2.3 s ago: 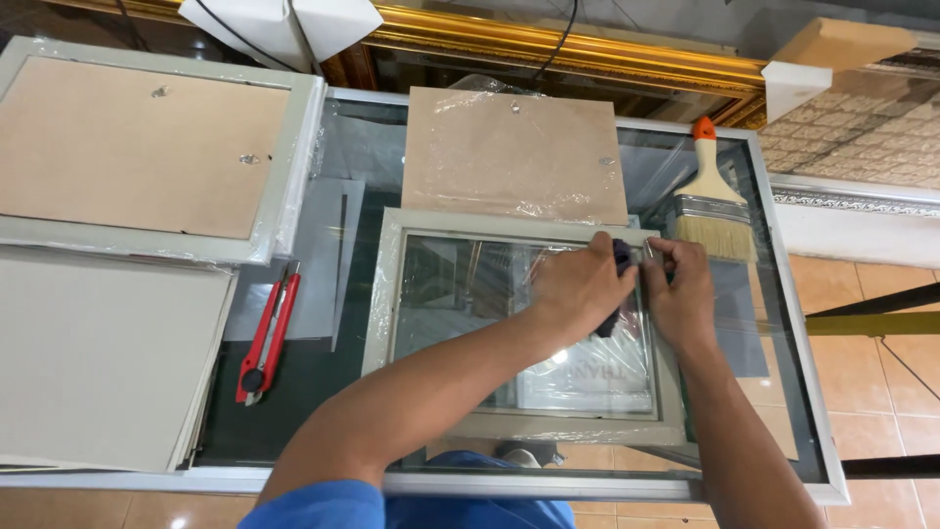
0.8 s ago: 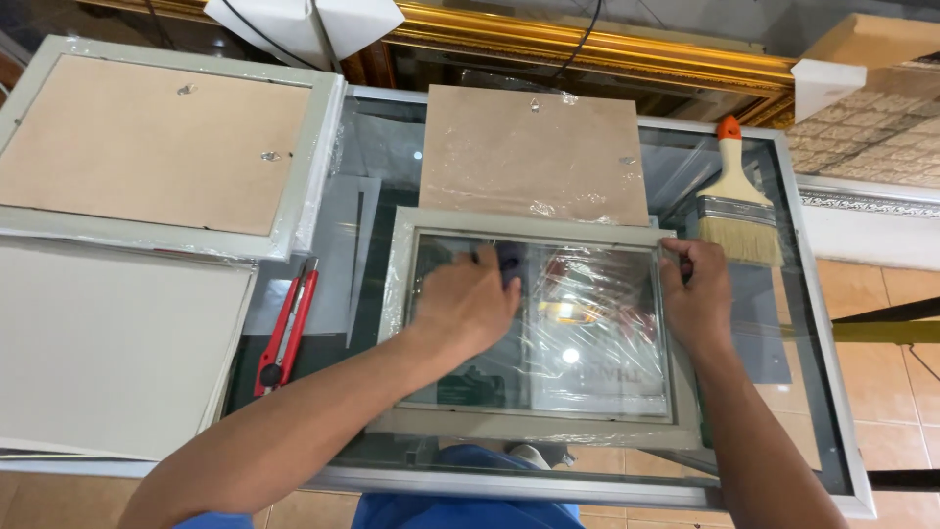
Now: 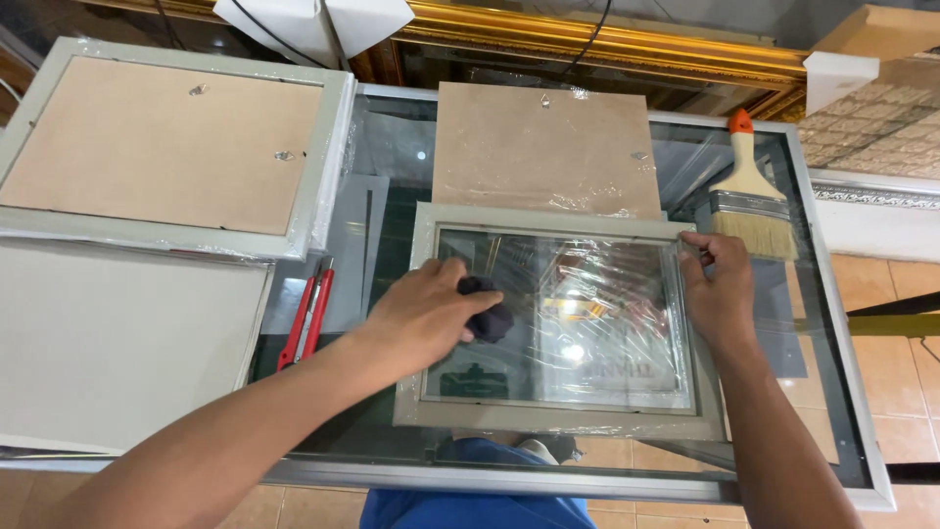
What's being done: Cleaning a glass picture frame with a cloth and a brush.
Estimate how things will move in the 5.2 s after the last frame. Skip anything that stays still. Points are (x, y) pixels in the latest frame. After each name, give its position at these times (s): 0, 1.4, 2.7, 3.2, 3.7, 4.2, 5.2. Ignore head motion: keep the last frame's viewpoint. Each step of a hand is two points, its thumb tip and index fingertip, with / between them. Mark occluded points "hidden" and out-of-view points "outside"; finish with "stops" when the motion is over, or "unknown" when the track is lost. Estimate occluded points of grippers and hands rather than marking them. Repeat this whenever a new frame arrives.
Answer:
dark navy cloth: (485, 312) (653, 368) (514, 319) (674, 343) (465, 307) (679, 355) (584, 281)
left hand: (478, 336)/(502, 303) (640, 354)/(653, 371) (507, 342)/(509, 307) (661, 342)/(648, 317) (480, 308)/(447, 289) (664, 358)/(651, 334) (597, 279)/(563, 270)

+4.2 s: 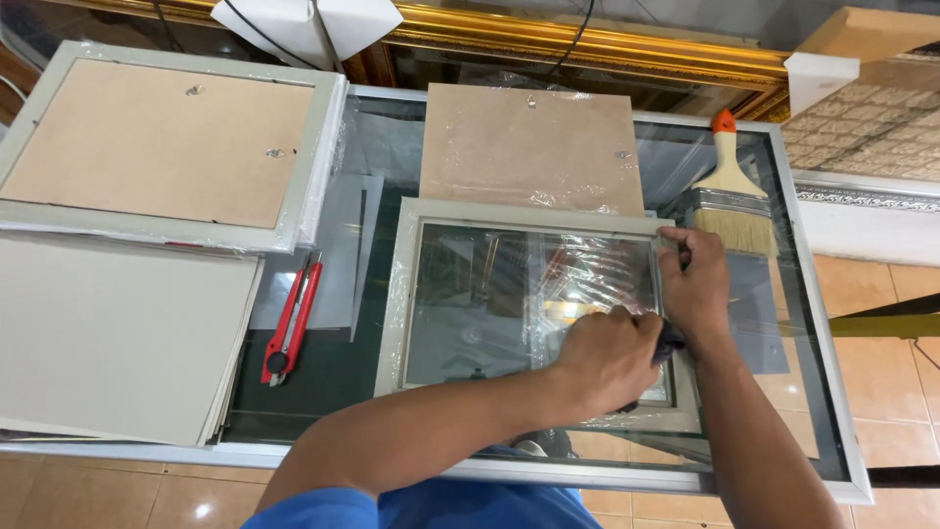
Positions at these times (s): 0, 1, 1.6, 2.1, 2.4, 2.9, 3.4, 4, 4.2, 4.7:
dark navy cloth: (658, 350) (564, 278) (642, 293) (455, 243) (602, 274) (472, 248) (561, 283) (485, 272) (460, 268) (483, 255)
left hand: (643, 353)/(631, 330) (576, 275)/(544, 268) (645, 280)/(615, 271) (466, 247)/(432, 240) (606, 262)/(579, 248) (481, 255)/(455, 238) (549, 293)/(527, 278) (412, 204)/(406, 200) stops
right hand: (664, 255)/(663, 233) (662, 253)/(663, 231) (667, 255)/(666, 230) (664, 256)/(665, 233) (668, 254)/(668, 231) (662, 255)/(663, 231) (558, 285)/(563, 225) (481, 286)/(492, 252) (468, 278)/(477, 246) (483, 266)/(498, 240)

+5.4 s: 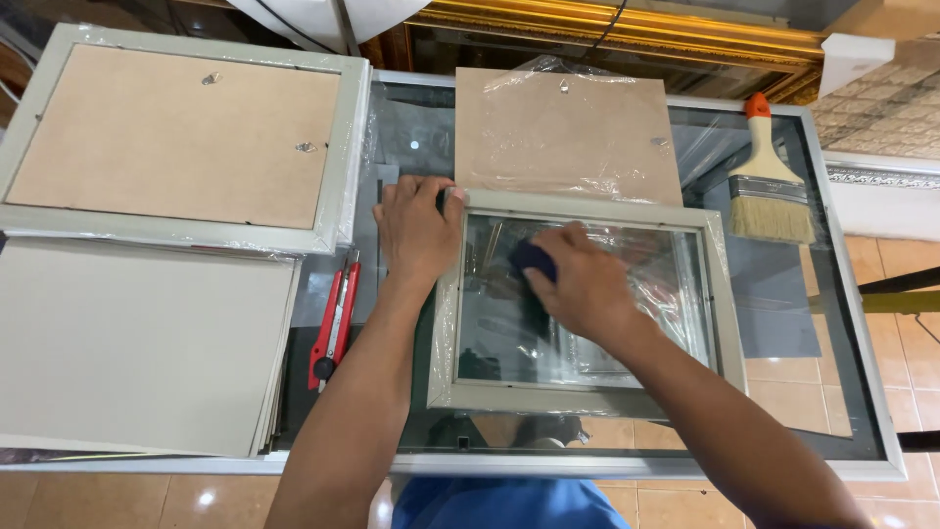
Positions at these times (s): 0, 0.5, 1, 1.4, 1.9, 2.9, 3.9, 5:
dark navy cloth: (533, 262) (595, 262) (495, 267) (649, 258) (479, 265) (656, 270) (585, 267) (576, 260)
right hand: (539, 272)/(539, 240) (595, 279)/(593, 248) (501, 278)/(499, 248) (636, 264)/(649, 235) (483, 277)/(484, 248) (641, 270)/(657, 245) (576, 272)/(584, 250) (572, 264)/(575, 236)

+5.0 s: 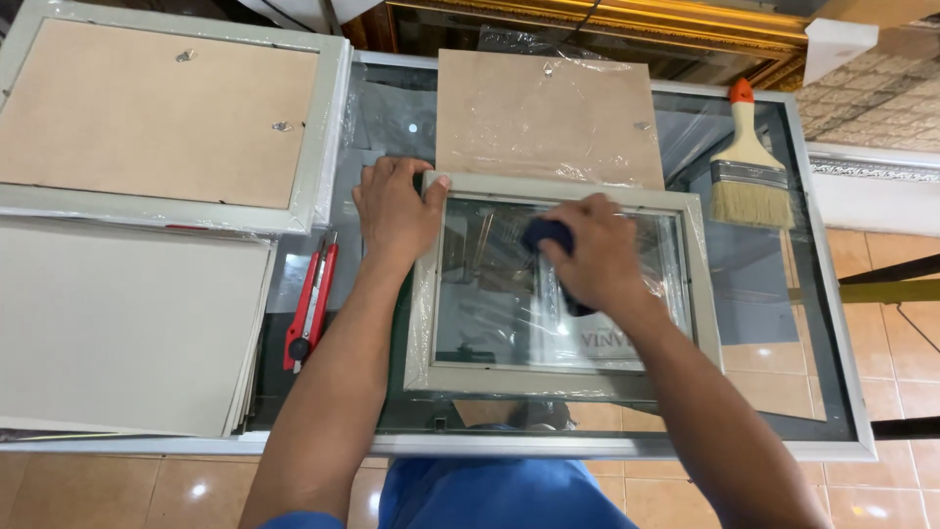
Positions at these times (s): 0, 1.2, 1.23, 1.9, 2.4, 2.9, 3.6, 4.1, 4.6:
dark navy cloth: (552, 247) (554, 242) (521, 239) (608, 255) (545, 240) (462, 258) (475, 316) (669, 340) (447, 235)
right hand: (549, 251)/(551, 223) (549, 243)/(565, 221) (525, 244)/(538, 222) (600, 256)/(622, 234) (544, 239)/(560, 216) (473, 278)/(472, 237) (482, 333)/(472, 302) (678, 364)/(655, 350) (456, 235)/(454, 214)

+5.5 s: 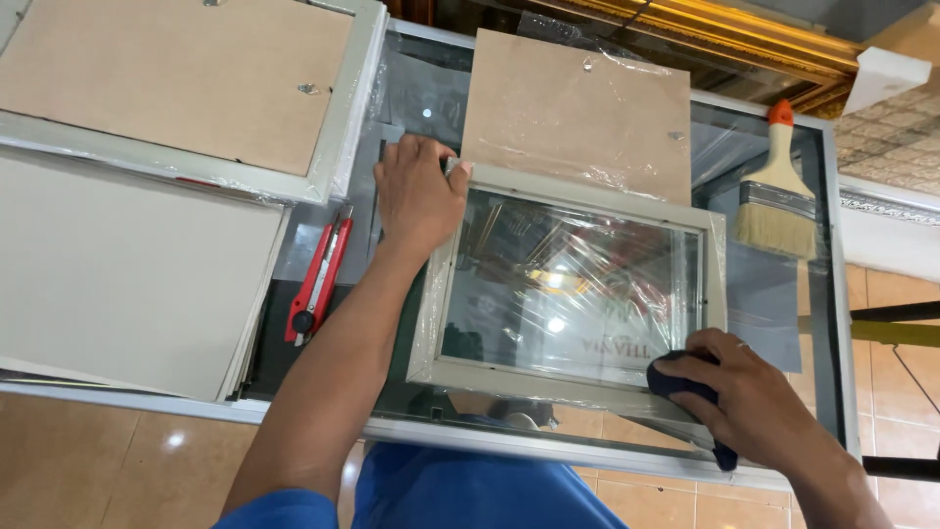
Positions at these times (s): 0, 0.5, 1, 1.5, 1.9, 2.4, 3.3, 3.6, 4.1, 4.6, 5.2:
dark navy cloth: (684, 385) (562, 295) (472, 232) (816, 308) (797, 325) stops
wide paintbrush with orange-tipped handle: (777, 184) (777, 184) (777, 184) (777, 184) (777, 184) (765, 138) (532, 239) (692, 273) (475, 320) (761, 365) (628, 364)
right hand: (672, 392)/(654, 367) (562, 294)/(572, 262) (467, 246)/(487, 210) (814, 302)/(844, 282) (770, 209)/(830, 186) (689, 199)/(749, 136) (492, 305)/(513, 209) (655, 332)/(661, 278) (458, 379)/(471, 290) (732, 389)/(721, 351) (636, 357)/(612, 338)

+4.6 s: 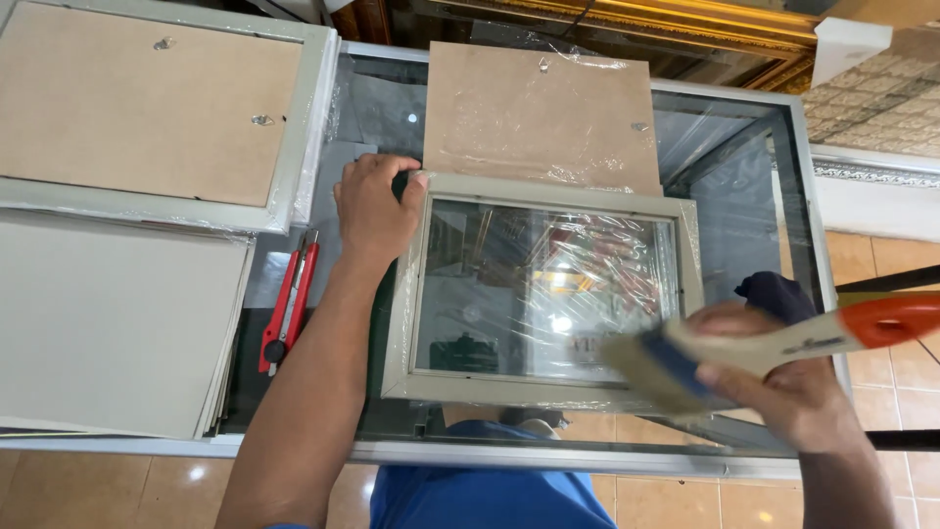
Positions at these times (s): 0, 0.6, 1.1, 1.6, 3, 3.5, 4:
wide paintbrush with orange-tipped handle: (734, 353) (601, 362) (562, 327) (523, 297) (490, 255) (581, 210) (477, 198)
left hand: (419, 180)/(414, 168) (423, 182)/(417, 172) (422, 180)/(416, 172) (422, 179)/(416, 170) (505, 243)/(519, 201) (597, 196)/(590, 178) (484, 192)/(496, 183)
right hand: (710, 380)/(693, 342) (608, 355)/(585, 338) (573, 331)/(559, 321) (530, 303)/(551, 301) (517, 288)/(533, 214) (752, 170)/(689, 152) (736, 178)/(689, 163)

